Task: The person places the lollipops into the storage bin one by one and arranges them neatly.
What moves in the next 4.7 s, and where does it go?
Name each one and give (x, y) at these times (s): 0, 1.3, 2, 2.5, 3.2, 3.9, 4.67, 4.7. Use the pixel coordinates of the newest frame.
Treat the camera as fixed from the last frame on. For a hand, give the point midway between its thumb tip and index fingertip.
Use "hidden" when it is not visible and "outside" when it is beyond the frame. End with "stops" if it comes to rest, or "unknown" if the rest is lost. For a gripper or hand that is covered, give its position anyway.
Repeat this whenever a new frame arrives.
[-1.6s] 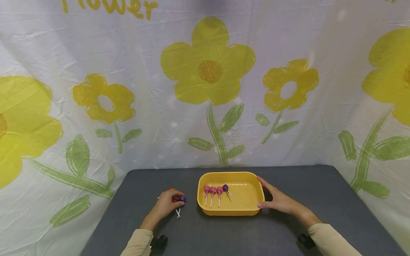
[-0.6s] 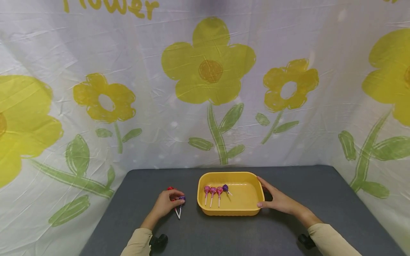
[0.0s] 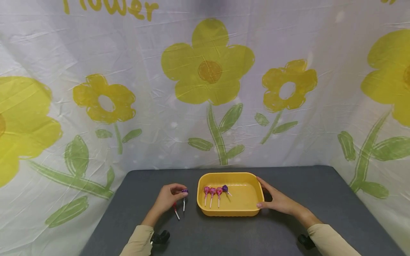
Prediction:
purple lollipop: (184, 196) (214, 177) (228, 177) (233, 177) (236, 179) (237, 183) (238, 186) (238, 186)
left hand: (184, 191) (212, 172) (224, 172) (230, 172) (233, 175) (235, 179) stops

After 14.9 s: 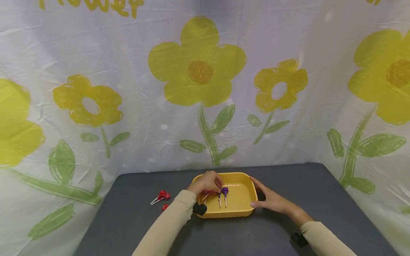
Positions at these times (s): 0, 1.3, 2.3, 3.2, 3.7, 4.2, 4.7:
left hand: (218, 188) (212, 189) (213, 188) (186, 170) (165, 179) (160, 189) (159, 192)

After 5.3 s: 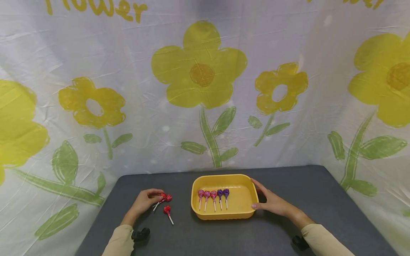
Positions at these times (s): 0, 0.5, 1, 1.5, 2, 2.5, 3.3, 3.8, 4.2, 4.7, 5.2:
red lollipop: (161, 198) (161, 198) (163, 189) (172, 179) (182, 168) (193, 163) (216, 163) (225, 172) (230, 177) (233, 180) (234, 183)
left hand: (160, 194) (160, 193) (163, 185) (171, 175) (181, 165) (192, 160) (214, 159) (223, 169) (226, 173) (229, 175) (230, 178)

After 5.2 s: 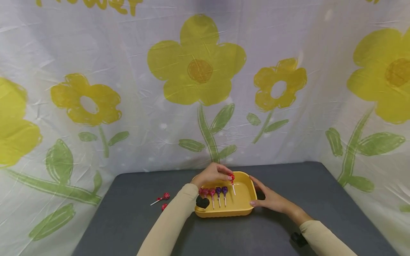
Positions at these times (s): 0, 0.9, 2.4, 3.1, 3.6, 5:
red lollipop: (233, 181) (233, 187) (233, 190) stops
left hand: (229, 176) (230, 182) (230, 186) (229, 186) (229, 187) (230, 175)

